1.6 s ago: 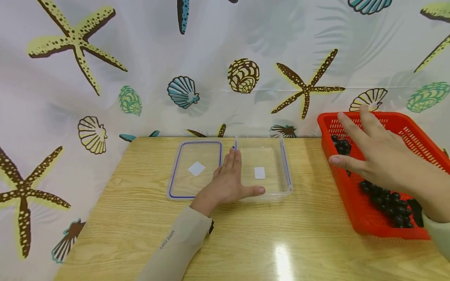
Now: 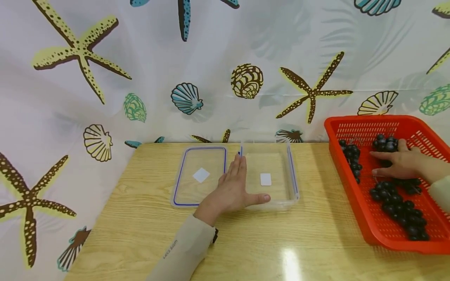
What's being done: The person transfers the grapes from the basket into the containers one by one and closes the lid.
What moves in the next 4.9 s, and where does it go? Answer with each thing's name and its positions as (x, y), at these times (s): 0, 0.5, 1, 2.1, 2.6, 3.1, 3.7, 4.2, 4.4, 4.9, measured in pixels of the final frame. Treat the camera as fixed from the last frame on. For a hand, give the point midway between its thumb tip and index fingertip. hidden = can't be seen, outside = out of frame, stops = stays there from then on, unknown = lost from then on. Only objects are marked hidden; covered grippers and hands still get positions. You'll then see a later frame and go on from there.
bunch of dark grapes: (398, 165) (399, 163) hidden (393, 155) (391, 150) (379, 148) (369, 145) (362, 143) (359, 140) (335, 136)

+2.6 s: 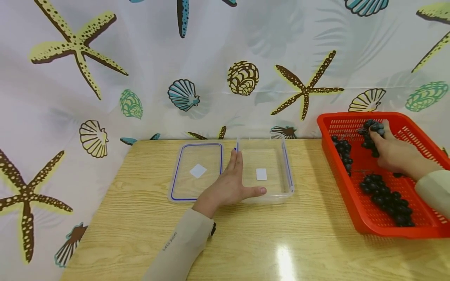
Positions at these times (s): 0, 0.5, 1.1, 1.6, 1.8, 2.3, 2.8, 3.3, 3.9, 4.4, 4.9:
bunch of dark grapes: (379, 144) (368, 142) (360, 138) (353, 135) (351, 132) (330, 126) (301, 125) (272, 129) (260, 157) (254, 159) (251, 160)
right hand: (347, 143) (339, 142) (335, 135) (328, 132) (327, 128) (309, 123) (282, 122) (256, 123) (244, 147) (241, 151) (235, 152)

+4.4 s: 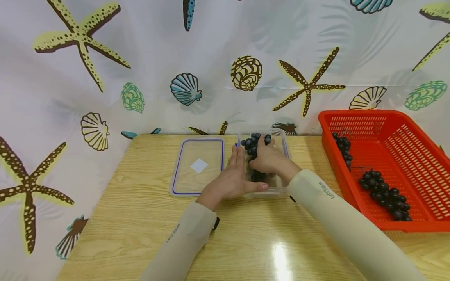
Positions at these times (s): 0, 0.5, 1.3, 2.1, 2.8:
right hand: (243, 147) (237, 148) (232, 150) (237, 141) (263, 111)

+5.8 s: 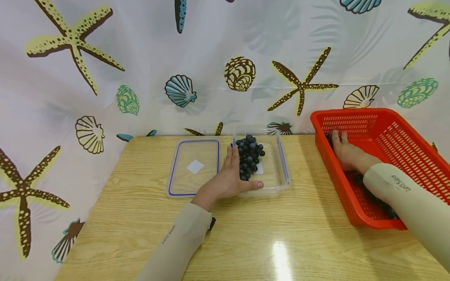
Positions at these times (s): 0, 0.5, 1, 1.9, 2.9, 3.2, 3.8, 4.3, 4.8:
bunch of dark grapes: (333, 145) (334, 144) (346, 133) (310, 127) (278, 142) (274, 143) (268, 148) (269, 151) (268, 155)
right hand: (309, 144) (312, 139) (320, 125) (290, 117) (260, 128) (256, 131) (250, 135) (245, 139) (244, 144)

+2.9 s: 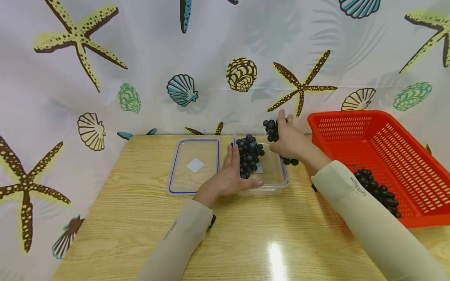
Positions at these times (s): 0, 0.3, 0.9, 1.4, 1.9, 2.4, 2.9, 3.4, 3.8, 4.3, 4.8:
bunch of dark grapes: (278, 141) (274, 143) (268, 147) (269, 151) (268, 154) (267, 156) stops
right hand: (260, 128) (256, 130) (250, 135) (245, 139) (245, 144) (245, 150) (252, 133) (255, 133) (254, 135) stops

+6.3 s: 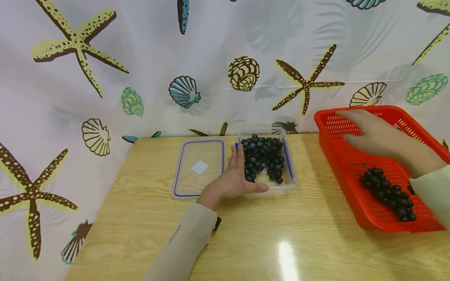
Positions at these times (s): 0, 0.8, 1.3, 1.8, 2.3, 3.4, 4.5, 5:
bunch of dark grapes: (387, 194) (387, 194) (373, 173) (372, 173) (370, 173) (360, 152) (340, 134) (325, 128)
right hand: (314, 127) (338, 164) (324, 164) (324, 166) (328, 160) (330, 143) (313, 125) (301, 120)

